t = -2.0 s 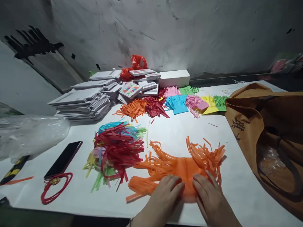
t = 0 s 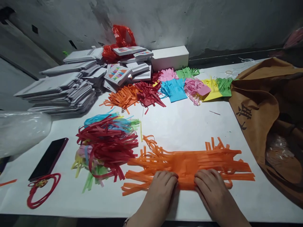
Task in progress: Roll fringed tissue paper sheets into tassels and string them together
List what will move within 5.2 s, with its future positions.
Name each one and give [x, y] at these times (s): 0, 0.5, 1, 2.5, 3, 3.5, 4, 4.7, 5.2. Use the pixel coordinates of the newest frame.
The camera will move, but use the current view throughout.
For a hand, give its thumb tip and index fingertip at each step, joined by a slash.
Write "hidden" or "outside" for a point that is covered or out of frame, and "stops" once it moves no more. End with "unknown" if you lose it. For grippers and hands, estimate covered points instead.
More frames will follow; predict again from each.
orange fringed tissue sheet: [186, 169] [184, 162] [180, 162] [190, 163] [184, 167] [183, 166] [183, 166] [185, 166] [180, 165]
left hand: [173, 185]/[180, 185] [170, 156]/[170, 160] [163, 166]/[170, 163] [178, 168]/[179, 169] [178, 172]/[179, 173] [170, 162]/[171, 166] [175, 169]/[179, 170] [170, 163]/[172, 165] [175, 166]/[176, 169]
right hand: [201, 183]/[194, 182] [195, 154]/[197, 163] [194, 174]/[185, 169] [234, 168]/[230, 159] [191, 177]/[184, 172] [196, 161]/[197, 168] [187, 169]/[183, 173] [198, 162]/[197, 165] [187, 167]/[183, 173]

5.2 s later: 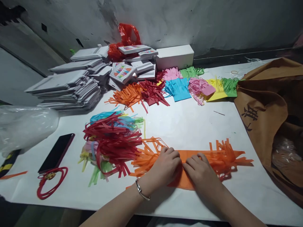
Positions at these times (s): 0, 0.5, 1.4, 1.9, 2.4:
orange fringed tissue sheet: [183, 164] [182, 165] [189, 161] [211, 141] outside
left hand: [178, 164]/[180, 167] [179, 164]/[179, 167] [183, 163]/[181, 168] [185, 171]/[192, 163] outside
right hand: [190, 166]/[187, 171] [192, 166]/[188, 172] [197, 166]/[190, 167] [249, 154]/[241, 153] outside

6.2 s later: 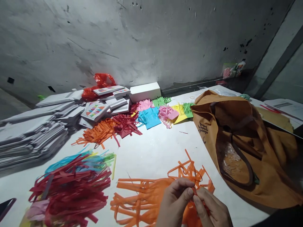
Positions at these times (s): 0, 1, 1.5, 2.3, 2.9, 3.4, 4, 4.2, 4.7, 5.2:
orange fringed tissue sheet: [195, 187] [156, 197] [78, 180] stops
orange fringed tissue sheet: [159, 197] [159, 197] [162, 195] [167, 196] [161, 213] [155, 215] [158, 208] [155, 208] [154, 207] [155, 211]
left hand: [194, 190]/[193, 187] [125, 191]/[126, 194] unknown
right hand: [195, 198]/[193, 207] [176, 214]/[177, 190] outside/[166, 212] [173, 226]/[169, 213] [197, 202]/[195, 180] outside/[162, 225] [170, 195]/[170, 196] [163, 217]/[158, 212] [163, 217]/[158, 216] [171, 215]/[164, 214]

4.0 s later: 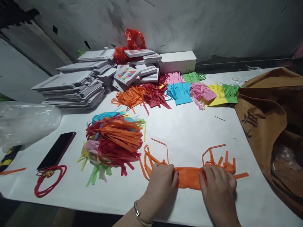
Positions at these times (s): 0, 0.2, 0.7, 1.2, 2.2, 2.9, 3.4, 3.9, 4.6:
orange fringed tissue sheet: [188, 178] [186, 177] [187, 177] [187, 180] [183, 176] [185, 181] [185, 180] [182, 179] [185, 179]
left hand: [174, 170]/[173, 179] [174, 174]/[174, 178] [173, 181]/[178, 176] [176, 182]/[180, 184] [172, 172]/[176, 173] [177, 180]/[179, 186] [173, 173]/[173, 179] [177, 177]/[179, 180] [172, 173]/[174, 178]
right hand: [203, 172]/[201, 173] [194, 187]/[189, 181] [194, 187]/[188, 184] [201, 188]/[193, 184] [197, 182]/[189, 181] [196, 186]/[189, 184] [198, 177]/[198, 182] [187, 181]/[184, 184] [199, 177]/[195, 181]

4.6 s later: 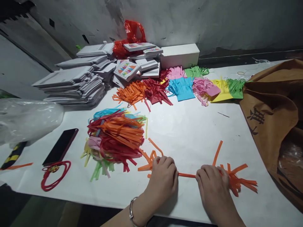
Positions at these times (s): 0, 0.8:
left hand: [174, 169]/[176, 175] [180, 171]/[184, 174]
right hand: [201, 174]/[197, 178] [196, 178]/[189, 181]

